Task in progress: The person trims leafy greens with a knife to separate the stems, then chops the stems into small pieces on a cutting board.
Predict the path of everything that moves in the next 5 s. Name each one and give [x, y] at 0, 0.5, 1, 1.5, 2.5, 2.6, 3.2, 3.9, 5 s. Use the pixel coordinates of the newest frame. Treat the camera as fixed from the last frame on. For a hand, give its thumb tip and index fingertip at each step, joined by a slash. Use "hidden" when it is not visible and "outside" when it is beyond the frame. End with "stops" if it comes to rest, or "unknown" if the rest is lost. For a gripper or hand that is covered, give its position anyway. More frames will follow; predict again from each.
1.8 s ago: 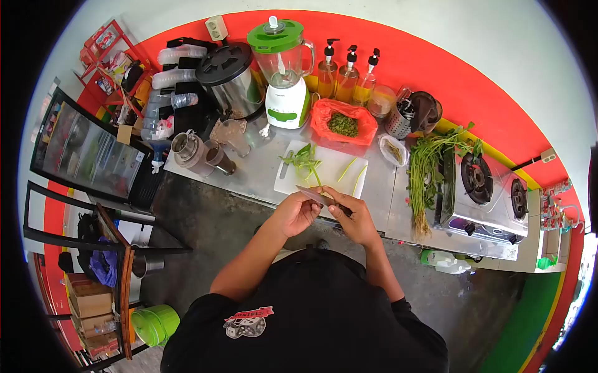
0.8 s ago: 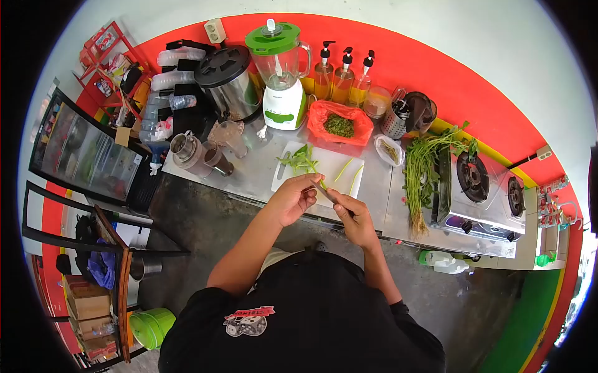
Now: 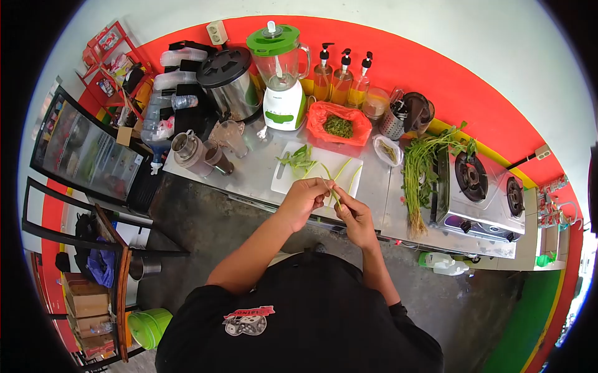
small kitchen knife with dark handle: [336, 198] [340, 201] [348, 206] [347, 207] [347, 205] [346, 205] [340, 185] [363, 174] [396, 190]
green vegetable stem: [330, 178] [333, 186] [343, 196] [345, 200] [352, 210] [351, 209] [341, 187] [318, 181] hidden
left hand: [330, 183]/[332, 187] [331, 182]/[333, 188] [339, 193]/[337, 203] [339, 191]/[338, 200] [342, 189]/[342, 199] [341, 189]/[342, 198] [340, 202]/[338, 199] [312, 191]/[309, 188] [335, 177]/[333, 176]
right hand: [337, 206]/[334, 188] [342, 209]/[339, 189] [346, 214]/[345, 194] [346, 216]/[343, 196] [347, 213]/[346, 192] [346, 212]/[346, 191] [346, 199]/[346, 181] [366, 187]/[369, 176] [397, 207]/[399, 198]

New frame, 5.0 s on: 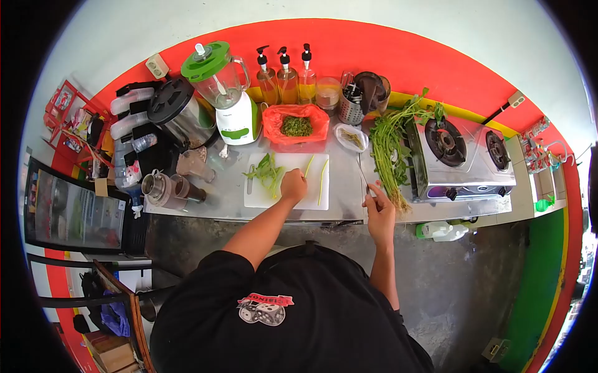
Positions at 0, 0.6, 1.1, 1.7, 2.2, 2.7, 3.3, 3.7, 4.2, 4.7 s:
small kitchen knife with dark handle: [364, 179] [306, 198] [297, 201] [305, 200] [309, 197] [309, 197] [308, 200] [305, 200] stops
green vegetable stem: [308, 166] [285, 166] [272, 171] [287, 174] [285, 174] [293, 179] [297, 189] [297, 195] [297, 195] [300, 199]
left hand: [304, 178]/[302, 177] [293, 184]/[296, 185] [283, 190]/[285, 188] [293, 187]/[298, 192] [294, 179]/[298, 185] [300, 184]/[302, 190] [293, 180]/[298, 185] [294, 184]/[300, 189] stops
right hand: [368, 196]/[369, 186] [313, 205]/[309, 187] [302, 209]/[297, 191] [308, 207]/[301, 191] [312, 207]/[306, 187] [312, 206]/[306, 187] [310, 208]/[305, 190] stops

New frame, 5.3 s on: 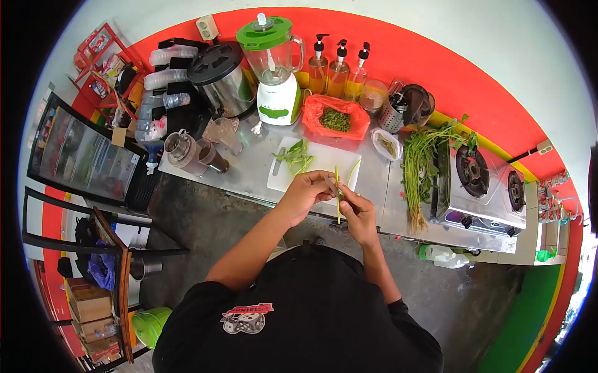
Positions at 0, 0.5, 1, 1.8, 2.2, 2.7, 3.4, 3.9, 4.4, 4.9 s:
small kitchen knife with dark handle: [336, 192] [338, 193] [340, 185] [365, 181] [367, 190] [377, 206] [340, 189] [260, 173] [260, 176] [261, 178]
green vegetable stem: [338, 194] [340, 199] [349, 178] [335, 187] [306, 174] hidden hidden hidden hidden hidden
long green vegetable stem: [353, 173] [353, 173] [353, 173] [353, 173] [353, 173] [353, 173] [286, 151] [202, 103] [195, 118] [195, 118]
left hand: [332, 183]/[337, 180] [337, 187]/[342, 185] [347, 192]/[348, 187] [333, 190]/[333, 187] [305, 173]/[302, 170] [344, 196]/[341, 188] [308, 180]/[312, 181] [249, 144]/[256, 148] [244, 150]/[250, 152] [252, 153]/[255, 152]
right hand: [339, 203]/[340, 183] [341, 206]/[342, 185] [344, 199]/[357, 173] [365, 193]/[382, 176] [368, 202]/[376, 191] [375, 214]/[381, 206] [340, 198]/[343, 189] [261, 181]/[263, 158] [260, 185]/[261, 162] [261, 188]/[263, 165]

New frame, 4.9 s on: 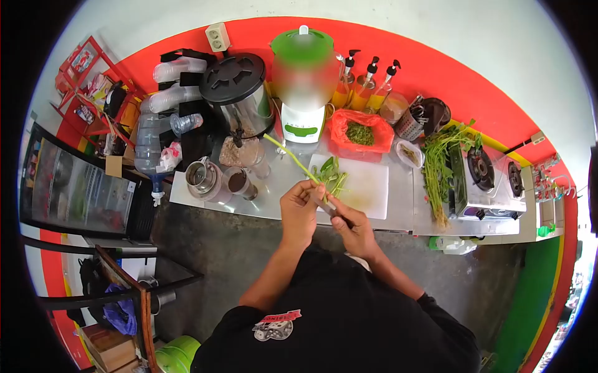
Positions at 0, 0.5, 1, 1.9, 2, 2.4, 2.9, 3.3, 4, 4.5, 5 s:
long green vegetable stem: [299, 164] [312, 171] [311, 186] [327, 191] [325, 195] [328, 196] [333, 202] [337, 211] [334, 210] [334, 209] [344, 219]
left hand: [322, 187]/[322, 184] [326, 193]/[329, 197] [317, 191]/[322, 196] [332, 201]/[338, 203] [331, 198]/[338, 201] [325, 191]/[331, 197] [333, 198]/[338, 207] [332, 193]/[337, 199] [333, 199]/[332, 200] [325, 195]/[328, 194] [333, 202]/[338, 199]
right hand: [332, 220]/[329, 196] [335, 213]/[332, 191] [335, 224]/[329, 199] [339, 221]/[335, 197] [341, 219]/[337, 198] [341, 228]/[334, 204] [345, 221]/[339, 199] [342, 226]/[340, 198] stops

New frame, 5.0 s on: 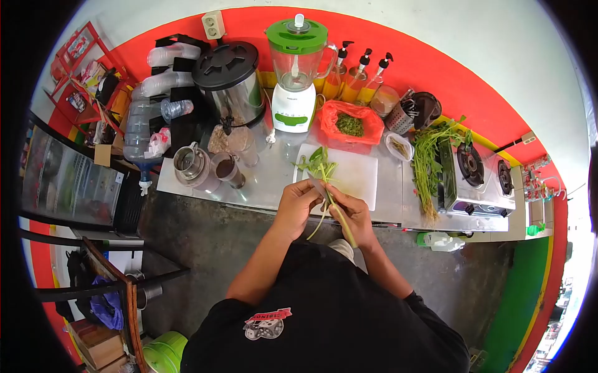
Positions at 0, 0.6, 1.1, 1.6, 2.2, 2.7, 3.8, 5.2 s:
small kitchen knife with dark handle: [325, 196] [320, 185] [333, 181] [366, 170] [375, 203] [372, 200] [366, 201] [359, 203]
long green vegetable stem: [334, 203] [331, 203] [335, 187] [325, 176] hidden hidden hidden hidden
left hand: [322, 186]/[327, 184] [333, 201]/[324, 204] [325, 203]/[325, 202] [311, 189]/[311, 188] [318, 176]/[315, 167] [324, 180]/[327, 177] [345, 193]/[345, 183] [349, 202]/[356, 193]
right hand: [329, 208]/[326, 184] [334, 202]/[333, 178] [341, 197]/[346, 174] [365, 182]/[369, 172] [373, 214]/[376, 207] [368, 214]/[374, 204] [365, 213]/[370, 207] [362, 219]/[366, 217]

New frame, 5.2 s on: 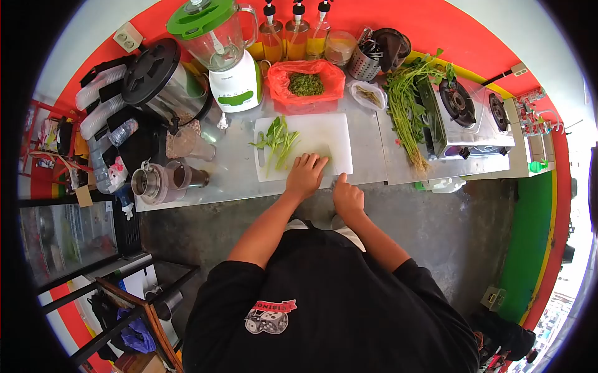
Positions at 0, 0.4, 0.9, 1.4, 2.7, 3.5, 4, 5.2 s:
small kitchen knife with dark handle: [334, 169] [331, 164] [331, 164] [329, 157] stops
right hand: [340, 187]/[345, 183] [339, 180]/[344, 174] [339, 182]/[343, 177] [336, 176]/[339, 169] [333, 177]/[337, 171] [332, 173]/[335, 168] stops

